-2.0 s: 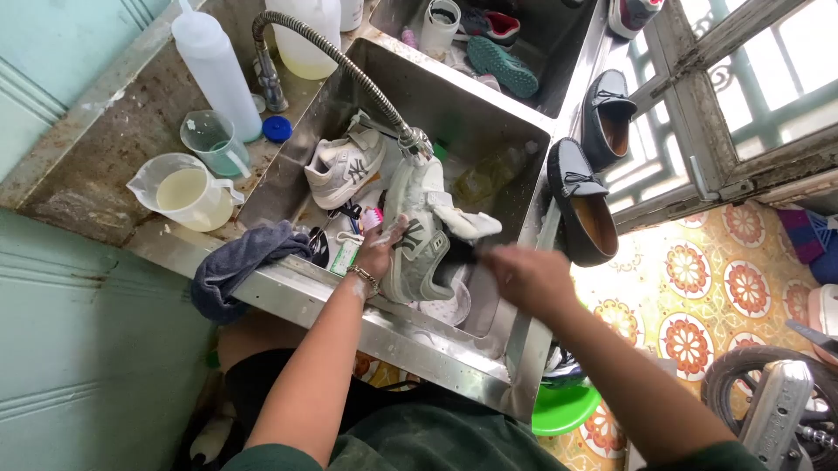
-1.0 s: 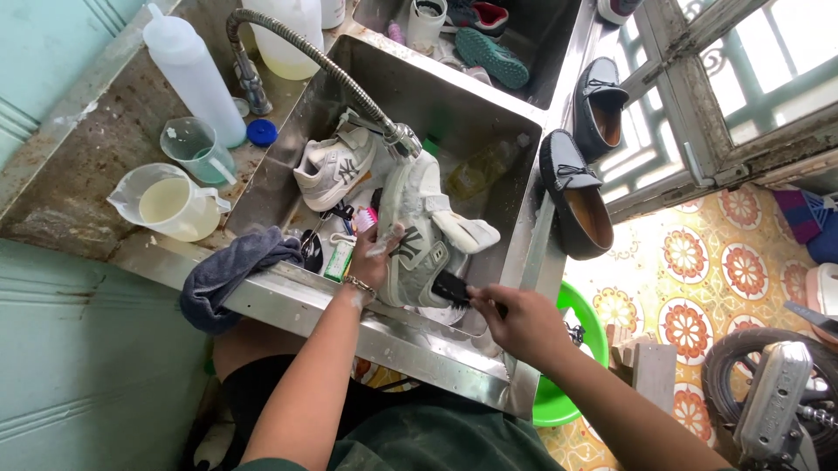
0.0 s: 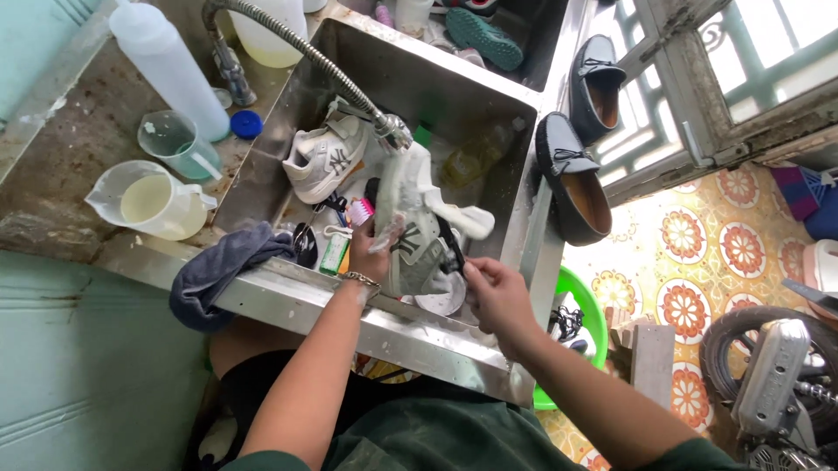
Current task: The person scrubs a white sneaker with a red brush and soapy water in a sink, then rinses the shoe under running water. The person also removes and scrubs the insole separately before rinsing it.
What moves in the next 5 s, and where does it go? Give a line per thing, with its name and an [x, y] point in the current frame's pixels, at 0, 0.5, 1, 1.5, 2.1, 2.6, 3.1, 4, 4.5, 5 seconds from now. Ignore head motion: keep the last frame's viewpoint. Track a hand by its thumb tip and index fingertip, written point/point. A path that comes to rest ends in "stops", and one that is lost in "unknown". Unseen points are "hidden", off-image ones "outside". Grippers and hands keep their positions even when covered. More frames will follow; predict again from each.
white sneaker with NY logo: [416, 225] [424, 224] [418, 226] [434, 234] [409, 221] [422, 232] [412, 229] [371, 213] [399, 251] [373, 253]
black-handled brush: [453, 251] [468, 261] [452, 248] [450, 258] [447, 272] hidden hidden [455, 236] [441, 186] [434, 188]
left hand: [401, 223]/[393, 214] [407, 224]/[404, 216] [391, 217]/[398, 221] [406, 225]/[406, 230] [386, 214]/[387, 208] [407, 226]/[406, 228] [402, 219]/[397, 218] [380, 223]/[350, 187] [397, 304]/[390, 248] [359, 309]/[362, 258]
right hand: [467, 265]/[456, 266] [477, 276]/[475, 277] [451, 234]/[457, 241] [471, 235]/[475, 246] [453, 282]/[447, 284] [480, 251]/[485, 264] [473, 275]/[477, 280] [482, 258]/[464, 242] [426, 244]/[433, 218] [413, 225]/[416, 209]

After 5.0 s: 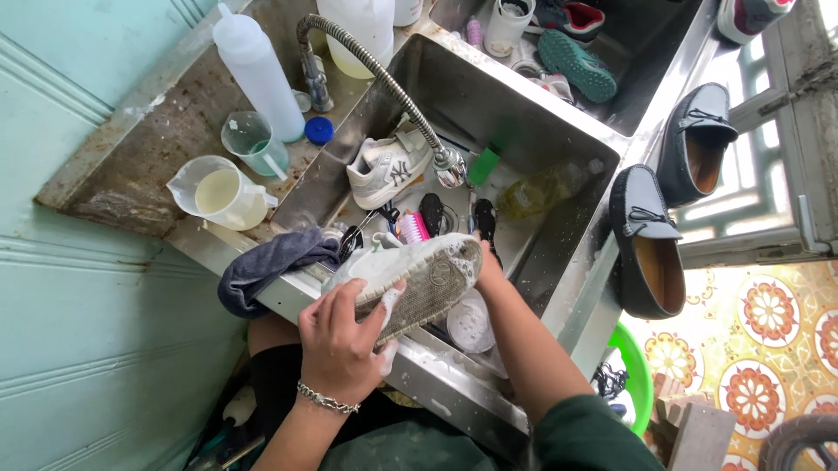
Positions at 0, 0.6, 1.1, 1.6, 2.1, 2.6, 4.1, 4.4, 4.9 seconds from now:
white sneaker with NY logo: [409, 285] [414, 320] [404, 325] [439, 357] [438, 359] [444, 341] [439, 356] [440, 358] [448, 339]
black-handled brush: [486, 225] [490, 246] stops
red scrub brush: hidden hidden [528, 301] [466, 337] [454, 334] [421, 385] [455, 335] [437, 360] [419, 406]
left hand: [383, 337]/[396, 291] [398, 377]/[407, 322] [402, 373]/[344, 303] [452, 395]/[424, 345] [445, 411]/[428, 340] [436, 388]/[434, 331] [457, 413]/[433, 337] [448, 407]/[433, 346] [436, 376]/[441, 370]
right hand: [457, 256]/[463, 238] [460, 336]/[473, 344] [521, 313]/[511, 289] [473, 360]/[461, 324] [459, 303]/[469, 324] [421, 350]/[438, 368] [459, 304]/[469, 326] [437, 326]/[453, 347] [429, 373]/[443, 390]

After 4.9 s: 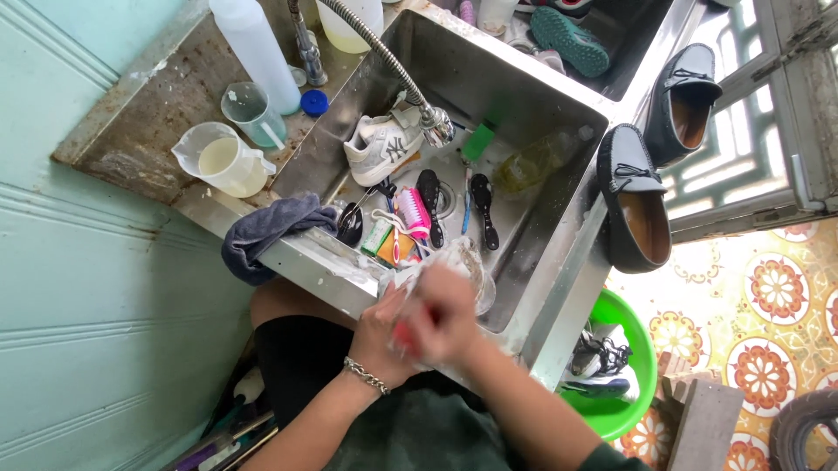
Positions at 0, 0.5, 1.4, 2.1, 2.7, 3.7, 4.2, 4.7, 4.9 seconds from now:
white sneaker with NY logo: [439, 285] [430, 296] [437, 289] [440, 290] [439, 290] [431, 282] [419, 324] [393, 359] [406, 351]
red scrub brush: [407, 335] [437, 318] [428, 355] [436, 364] [425, 375] [408, 369] [462, 296] [419, 327] [454, 278]
left hand: [428, 320]/[433, 314] [436, 348]/[425, 282] [433, 323]/[425, 278] [447, 330]/[426, 277] [425, 323]/[421, 284] [428, 327]/[424, 283] [430, 374]/[412, 297] [404, 415]/[384, 326] [398, 426]/[387, 335]
right hand: [416, 305]/[430, 321] [440, 281]/[454, 307] [429, 319]/[446, 339] [446, 328]/[456, 352] [428, 339]/[445, 357] [406, 335]/[425, 348] [469, 263]/[482, 289] [421, 294]/[437, 312] [458, 249]/[478, 270]

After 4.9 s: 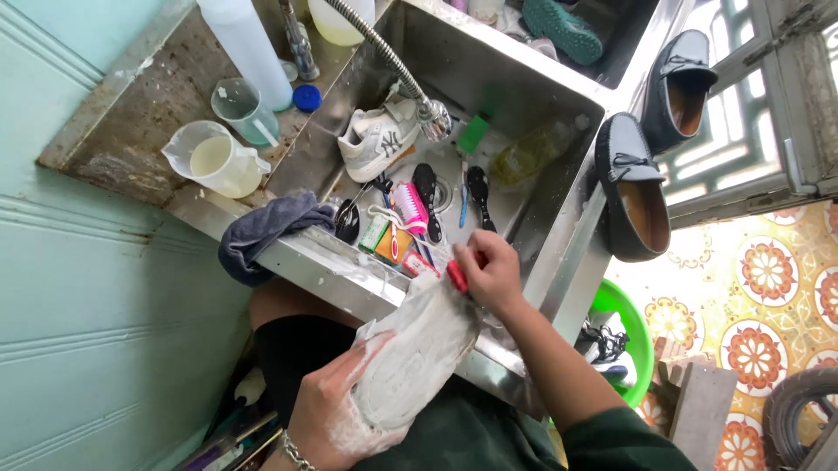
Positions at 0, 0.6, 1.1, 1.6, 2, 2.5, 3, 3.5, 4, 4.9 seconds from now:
white sneaker with NY logo: [412, 351] [402, 354] [413, 346] [398, 352] [396, 352] [412, 343] [397, 345] [407, 339] [394, 346] [403, 332]
red scrub brush: [457, 275] [428, 335] [467, 270] [424, 316] [426, 318] [466, 265] [437, 304] [466, 262] [428, 325] [448, 317]
left hand: [407, 425]/[393, 336] [402, 420]/[383, 334] [403, 418]/[380, 339] [398, 411]/[379, 339] [401, 408]/[379, 335] [404, 413]/[377, 335] [400, 403]/[372, 329] [397, 407]/[373, 329] [400, 401]/[377, 327] [411, 393]/[375, 325]
right hand: [460, 246]/[481, 266] [429, 299]/[447, 320] [470, 245]/[488, 265] [434, 282]/[444, 299] [419, 287]/[437, 302] [467, 237]/[486, 256] [434, 272]/[453, 291] [464, 237]/[479, 256] [435, 291]/[447, 306] [449, 285]/[466, 304]

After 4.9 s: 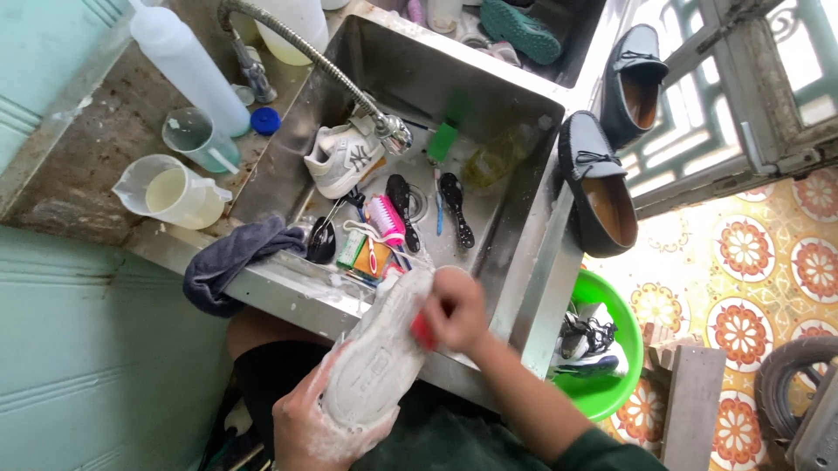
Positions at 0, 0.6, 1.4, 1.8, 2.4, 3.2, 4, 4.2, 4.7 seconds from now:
white sneaker with NY logo: [380, 348] [384, 342] [389, 344] [380, 348] [351, 350] [363, 351] [361, 359] [372, 342] [427, 227]
red scrub brush: [424, 328] [440, 316] [412, 400] [433, 334] [397, 351] [418, 277] [369, 347] [422, 244] [491, 203]
left hand: [393, 409]/[350, 344] [393, 408]/[348, 340] [399, 415]/[353, 343] [384, 418]/[341, 348] [349, 420]/[311, 350] [357, 422]/[325, 347] [375, 421]/[342, 345] [376, 405]/[337, 344] [428, 290]/[391, 225]
right hand: [422, 296]/[441, 314] [456, 286]/[464, 303] [410, 362]/[432, 378] [443, 304]/[455, 322] [397, 317]/[418, 332] [420, 247]/[441, 266] [376, 311]/[391, 328] [429, 226]/[446, 241] [479, 191]/[466, 180]

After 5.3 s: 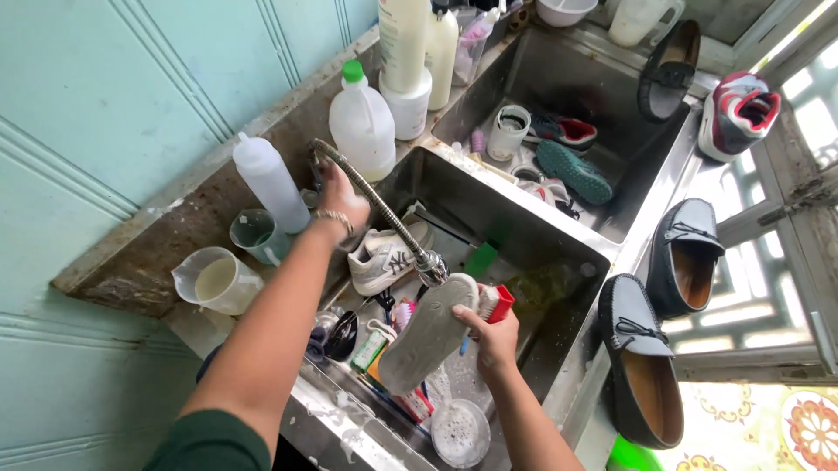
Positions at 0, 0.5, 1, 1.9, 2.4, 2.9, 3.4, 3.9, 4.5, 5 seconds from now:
white sneaker with NY logo: [429, 334] [419, 346] [437, 350] [471, 300] [473, 310] [429, 371] [409, 441] outside [417, 467] outside
red scrub brush: [495, 304] [481, 305] [488, 305] [550, 296] [554, 309] [513, 340] [492, 395] [495, 406] outside [476, 441]
left hand: [352, 199]/[336, 158] [427, 279]/[429, 280] [473, 252]/[457, 276] [351, 205]/[343, 203] [377, 290]/[381, 245] [422, 443]/[376, 368] outside/[377, 411] [386, 409]/[396, 390] [417, 432]/[425, 419] [425, 442]/[431, 431]
right hand: [450, 307]/[476, 285] [436, 320]/[458, 294] [452, 318]/[474, 300] [515, 281]/[533, 274] [536, 291]/[535, 290] [493, 329]/[488, 324] [447, 424]/[468, 362] [461, 402]/[463, 389] outside/[455, 455] [457, 446]/[472, 427]

